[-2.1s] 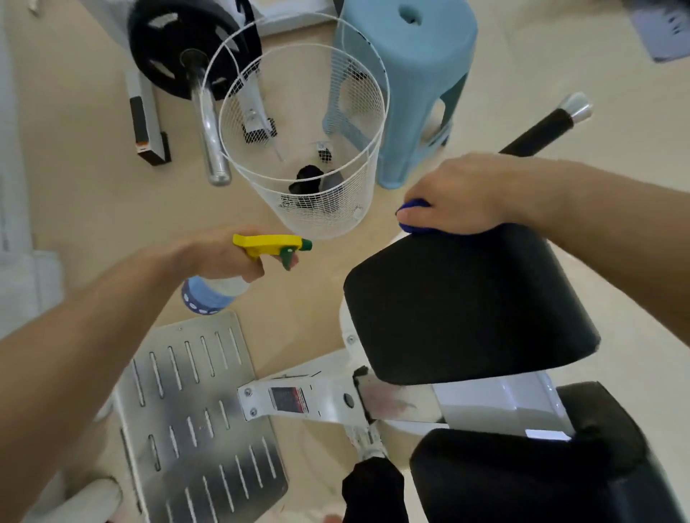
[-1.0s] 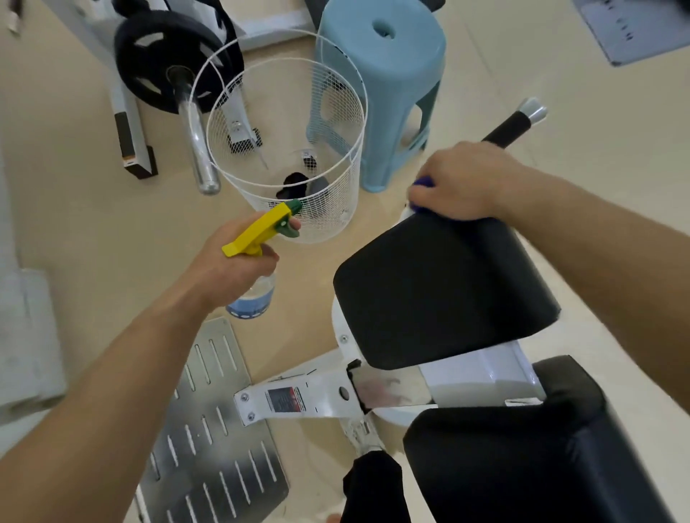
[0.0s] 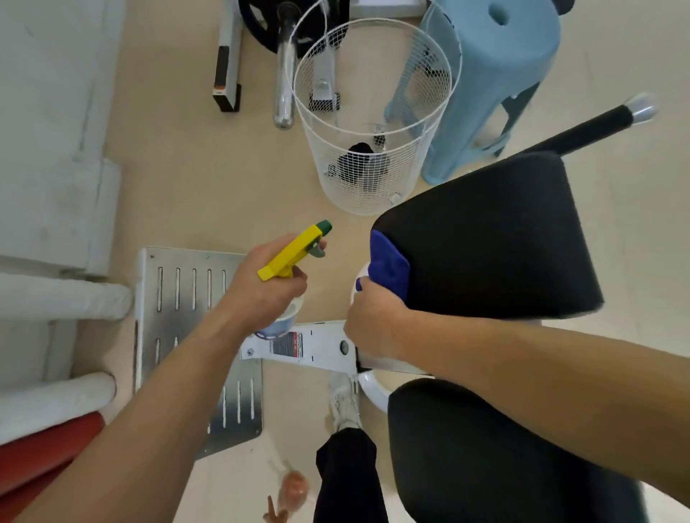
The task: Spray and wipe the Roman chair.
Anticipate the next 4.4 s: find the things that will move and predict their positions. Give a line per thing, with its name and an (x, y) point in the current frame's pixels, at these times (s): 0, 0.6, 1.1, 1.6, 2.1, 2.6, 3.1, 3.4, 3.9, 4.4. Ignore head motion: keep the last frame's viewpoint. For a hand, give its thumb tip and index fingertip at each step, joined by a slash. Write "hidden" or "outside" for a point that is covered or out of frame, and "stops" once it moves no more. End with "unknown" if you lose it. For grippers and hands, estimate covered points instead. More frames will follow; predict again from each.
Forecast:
spray bottle with yellow trigger head: (282, 286) (345, 377) (383, 419) outside outside (674, 192) (669, 147) (667, 145) outside outside
blue cloth: (387, 265) (458, 236) (481, 265) (642, 254) outside (598, 82) (538, 87) (549, 113) (536, 135) (570, 147)
left hand: (300, 283)/(329, 246) (370, 358)/(381, 300) (400, 395)/(420, 332) outside outside (653, 177)/(635, 136) (633, 143)/(607, 134) (632, 148)/(616, 142) (685, 144)/outside outside
right hand: (376, 334)/(377, 330) (456, 296)/(429, 258) (492, 322)/(457, 290) (667, 283)/(614, 261) outside (574, 75)/(560, 77) (529, 88)/(515, 92) (528, 102)/(524, 103) (542, 107)/(492, 123) (567, 106)/(527, 121)

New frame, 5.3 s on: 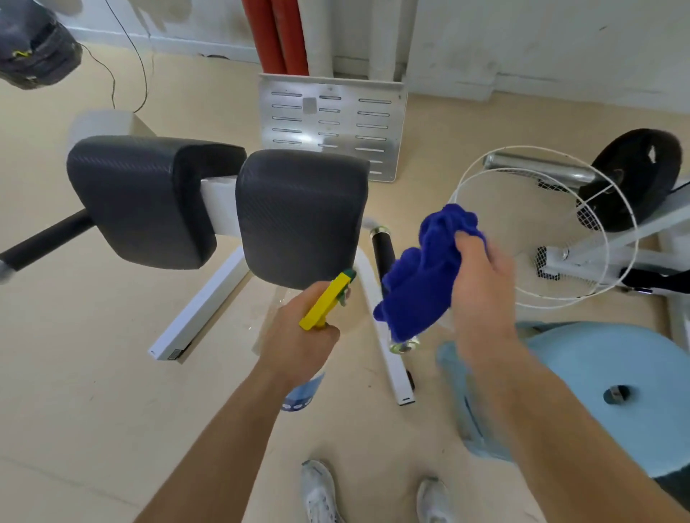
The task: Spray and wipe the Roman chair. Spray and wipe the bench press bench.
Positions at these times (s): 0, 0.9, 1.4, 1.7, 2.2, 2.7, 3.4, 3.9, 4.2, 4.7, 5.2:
spray bottle with yellow trigger head: (310, 350) (315, 355) (316, 342) (300, 362) (408, 482) hidden hidden hidden hidden hidden outside
blue cloth: (427, 272) (379, 270) (377, 265) (386, 305) outside hidden hidden hidden hidden hidden outside
left hand: (331, 322)/(345, 293) (327, 337)/(343, 308) (329, 326)/(347, 294) (326, 331)/(344, 299) (463, 416)/(522, 371) unknown
right hand: (453, 236)/(444, 246) (390, 268)/(373, 251) (383, 265)/(369, 253) (406, 326)/(378, 308) outside/(683, 422) unknown

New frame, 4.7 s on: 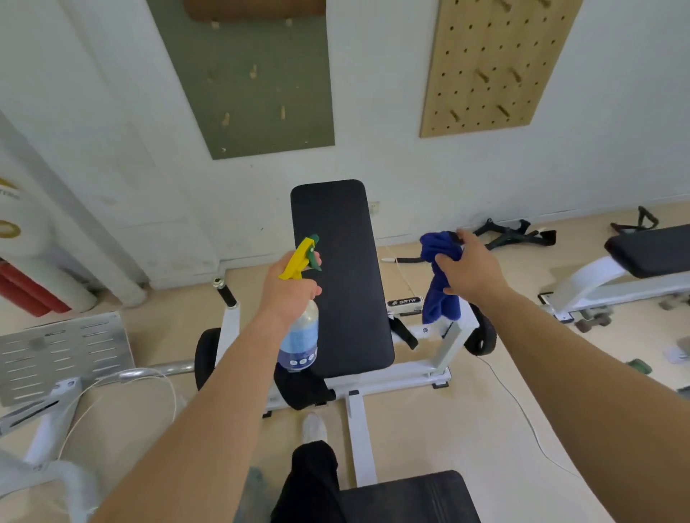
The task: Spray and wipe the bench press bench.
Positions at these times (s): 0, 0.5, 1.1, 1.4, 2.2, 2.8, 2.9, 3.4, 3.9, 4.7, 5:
spray bottle with yellow trigger head: (300, 313) (290, 224) (316, 222) (325, 224) (325, 238) (305, 246) (303, 248) (300, 251) (301, 245) (333, 239) (339, 239)
blue cloth: (441, 273) (360, 197) (365, 194) (369, 207) (347, 191) (325, 216) (318, 203) (320, 257) (305, 226) (347, 224) (362, 251)
left hand: (314, 293)/(324, 264) (300, 213)/(303, 200) (320, 211)/(319, 201) (325, 212)/(327, 203) (327, 223)/(328, 222) (307, 234)/(307, 232) (303, 238)/(304, 233) (302, 243)/(306, 232) (302, 237)/(305, 227) (335, 230)/(337, 222) (337, 230)/(338, 220)
right hand: (440, 256)/(452, 233) (366, 195)/(364, 187) (371, 199)/(369, 190) (370, 197)/(371, 203) (349, 191)/(351, 185) (333, 218)/(324, 204) (326, 204)/(322, 189) (331, 262)/(317, 251) (314, 233)/(304, 219) (357, 233)/(354, 220) (371, 254)/(369, 246)

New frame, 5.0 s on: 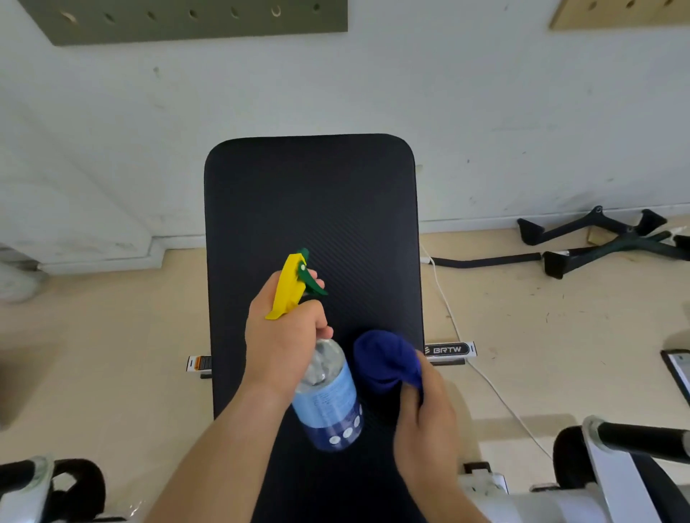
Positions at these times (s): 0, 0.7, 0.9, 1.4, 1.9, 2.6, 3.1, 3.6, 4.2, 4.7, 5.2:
spray bottle with yellow trigger head: (318, 361) (245, 389) (219, 444) (186, 464) (181, 474) (173, 458) (265, 420) (252, 403) (257, 355) (336, 335) (309, 408)
blue cloth: (387, 361) (326, 386) (374, 280) (241, 249) (301, 387) (304, 411) (373, 344) (361, 201) (327, 304) (443, 121) (367, 112)
left hand: (315, 321)/(322, 289) (269, 350)/(257, 301) (245, 406)/(241, 366) (214, 423)/(210, 387) (209, 429)/(208, 383) (206, 413)/(204, 365) (295, 381)/(294, 336) (281, 360)/(278, 315) (282, 318)/(279, 279) (368, 303)/(369, 268) (344, 382)/(351, 347)
right hand: (412, 380)/(407, 348) (335, 360)/(323, 361) (385, 273)/(371, 274) (252, 271)/(243, 245) (323, 384)/(314, 374) (328, 395)/(320, 390) (388, 367)/(374, 341) (380, 221)/(375, 190) (356, 309)/(346, 287) (469, 132)/(465, 119) (402, 117)/(391, 65)

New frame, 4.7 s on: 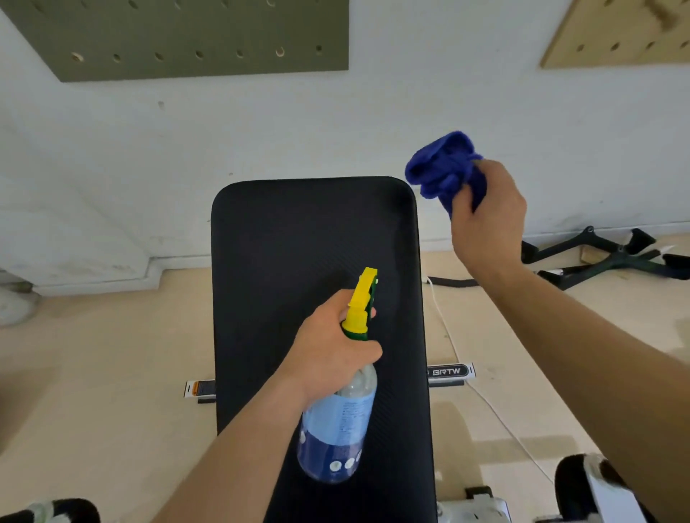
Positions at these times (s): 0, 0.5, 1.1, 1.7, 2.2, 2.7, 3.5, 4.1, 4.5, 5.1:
spray bottle with yellow trigger head: (345, 383) (319, 458) (282, 446) (280, 501) outside outside outside outside outside outside
blue cloth: (445, 170) (372, 161) (367, 434) (345, 515) (387, 424) (465, 401) (359, 378) (389, 454) outside (285, 475)
left hand: (375, 349)/(376, 314) (353, 429)/(358, 392) (313, 412)/(319, 366) (314, 461)/(317, 414) outside/(352, 492) outside outside outside outside outside
right hand: (470, 182)/(466, 169) (406, 167)/(395, 119) (387, 463)/(379, 428) outside/(360, 512) (406, 452)/(406, 431) (486, 420)/(486, 396) (376, 380)/(370, 341) (416, 453)/(377, 435) outside outside/(222, 514)

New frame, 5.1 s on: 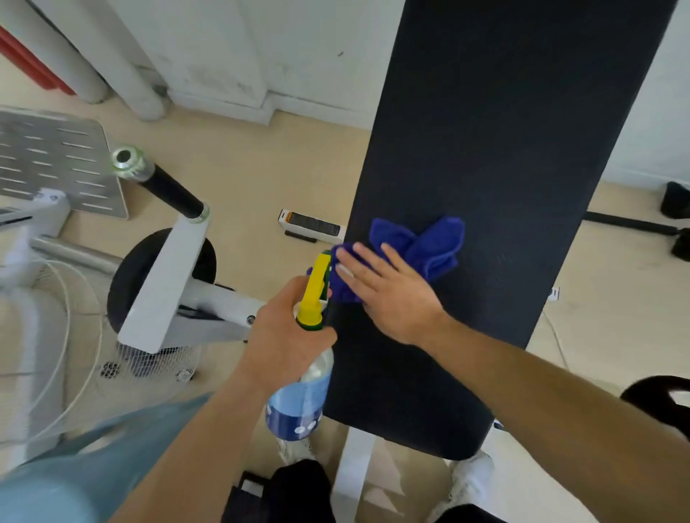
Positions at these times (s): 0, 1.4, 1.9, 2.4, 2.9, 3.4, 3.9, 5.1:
spray bottle with yellow trigger head: (304, 354) (276, 438) (322, 439) (409, 443) (432, 495) (400, 441) (399, 413) outside
blue cloth: (401, 253) (403, 315) (450, 368) (489, 418) (662, 352) (484, 343) (455, 341) (336, 319)
left hand: (327, 331)/(328, 297) (303, 410)/(303, 374) (347, 413)/(354, 375) (434, 423)/(448, 389) (471, 476)/(470, 447) (427, 425)/(443, 393) (428, 397)/(442, 363) (358, 502)/(342, 482)
right hand: (365, 298)/(342, 260) (408, 324)/(381, 312) (460, 384)/(426, 370) (479, 457)/(452, 430) outside (475, 379)/(467, 339) (483, 338)/(464, 321) (339, 299)/(319, 283)

